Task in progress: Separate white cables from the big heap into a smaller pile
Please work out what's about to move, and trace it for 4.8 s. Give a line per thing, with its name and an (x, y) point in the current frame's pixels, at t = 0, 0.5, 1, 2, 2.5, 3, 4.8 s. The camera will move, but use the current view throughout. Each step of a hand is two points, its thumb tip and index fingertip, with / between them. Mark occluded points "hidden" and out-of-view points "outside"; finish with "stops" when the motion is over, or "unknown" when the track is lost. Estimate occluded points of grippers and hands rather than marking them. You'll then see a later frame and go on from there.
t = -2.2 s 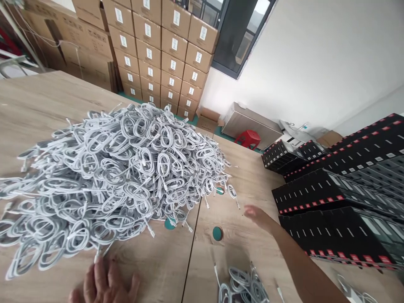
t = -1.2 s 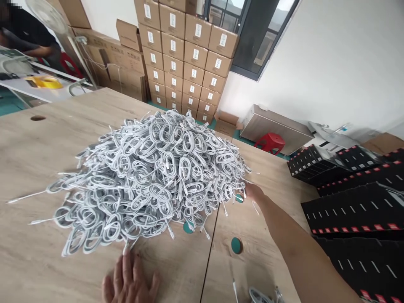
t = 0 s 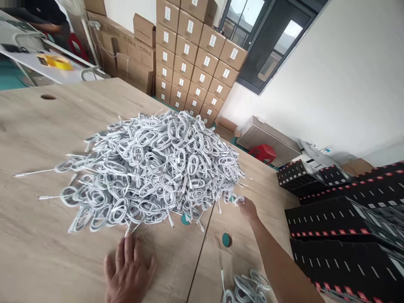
coiled white cable: (239, 199) (264, 231) (281, 286) hidden hidden hidden hidden
coiled white cable: (227, 196) (234, 222) (236, 213) (234, 202) (275, 258) hidden hidden
coiled white cable: hidden hidden hidden hidden (250, 236) (252, 260) hidden
right hand: (239, 201)/(238, 202) (254, 226)/(253, 228) (280, 287)/(274, 281) (229, 201)/(229, 203) (265, 259)/(265, 263) unknown

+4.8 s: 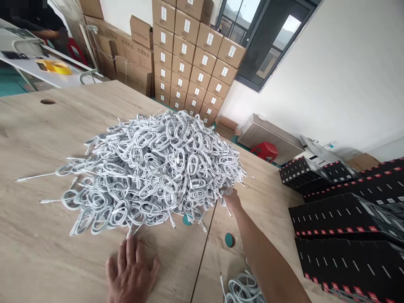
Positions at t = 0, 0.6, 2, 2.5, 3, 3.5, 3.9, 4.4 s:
coiled white cable: (226, 193) (232, 214) hidden hidden hidden hidden hidden hidden
coiled white cable: hidden hidden (217, 201) (249, 260) hidden hidden hidden hidden
coiled white cable: hidden hidden (211, 211) (211, 211) (211, 210) (218, 225) (233, 243) hidden
coiled white cable: hidden hidden hidden hidden hidden (205, 210) (215, 224) (215, 212)
right hand: (224, 194)/(232, 189) (231, 217)/(232, 205) (214, 209)/(217, 207) (258, 283)/(253, 271) (209, 217)/(214, 198) (215, 214)/(213, 213) (230, 223)/(228, 214) unknown

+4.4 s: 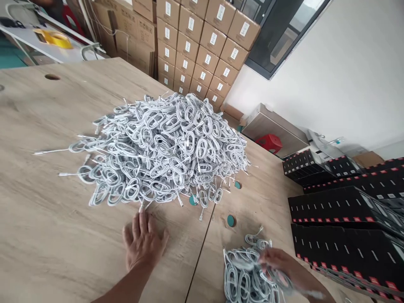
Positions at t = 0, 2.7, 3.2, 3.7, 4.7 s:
coiled white cable: hidden hidden hidden (205, 167) (270, 269)
left hand: (162, 227)/(148, 214) (163, 241)/(163, 229) (128, 212)/(92, 210) stops

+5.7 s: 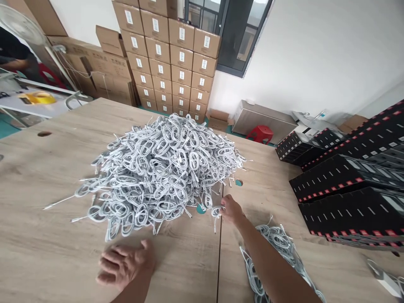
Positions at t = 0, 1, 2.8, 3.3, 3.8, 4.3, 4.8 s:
coiled white cable: hidden hidden (223, 163) (218, 172) (278, 244) hidden hidden
coiled white cable: hidden hidden hidden hidden hidden (206, 202) (198, 206)
right hand: (223, 209)/(221, 206) (215, 209)/(215, 195) (213, 161)/(215, 164) (212, 173)/(213, 174) (272, 247)/(267, 238) (205, 197)/(203, 194) (199, 203)/(198, 203)

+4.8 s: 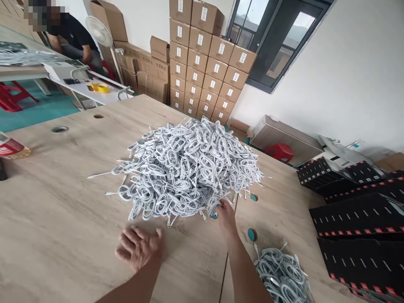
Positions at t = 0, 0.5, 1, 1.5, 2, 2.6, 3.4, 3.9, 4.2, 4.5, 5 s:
coiled white cable: (215, 207) (284, 282) hidden hidden hidden hidden hidden hidden hidden hidden hidden
coiled white cable: hidden hidden (197, 204) (195, 231) (279, 295) hidden hidden hidden hidden hidden hidden
coiled white cable: hidden hidden hidden (178, 236) (175, 252) (175, 252) (175, 252) (155, 233) (174, 253) (265, 281) hidden
left hand: (155, 227)/(132, 227) (156, 230)/(133, 228) (150, 236)/(129, 225) (155, 234)/(131, 221) (156, 234)/(131, 222) (155, 236)/(131, 223) (154, 236)/(130, 223) (154, 238)/(129, 225) (154, 238)/(131, 224) (153, 237)/(131, 224) (146, 236)/(128, 227)
right hand: (216, 204)/(214, 204) (277, 280)/(275, 273) (194, 207)/(193, 203) (194, 225)/(195, 230) (289, 295)/(291, 290) (189, 224)/(190, 209) (208, 268)/(200, 245) (162, 238)/(160, 232) (178, 258)/(177, 252) (259, 282)/(258, 266) (177, 212)/(172, 204)

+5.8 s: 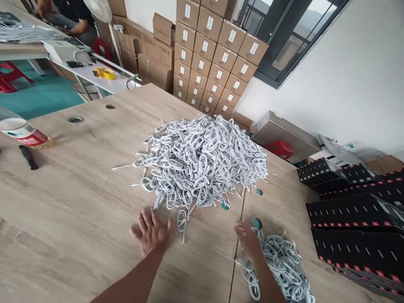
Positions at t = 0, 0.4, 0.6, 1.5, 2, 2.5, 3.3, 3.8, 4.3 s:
coiled white cable: (181, 221) (181, 221) (181, 221) (140, 258) (157, 269) (146, 266) (153, 282) (152, 263) (223, 264)
coiled white cable: hidden hidden (214, 219) (234, 268) hidden hidden hidden hidden hidden
coiled white cable: hidden hidden hidden hidden (208, 203) (193, 228) (269, 269) hidden hidden
left hand: (168, 215)/(151, 208) (174, 216)/(150, 208) (176, 218)/(159, 209) (147, 258)/(145, 249) (155, 283)/(156, 264) (146, 278)/(146, 258) (154, 293)/(153, 272) (157, 273)/(154, 257) (222, 277)/(222, 266)

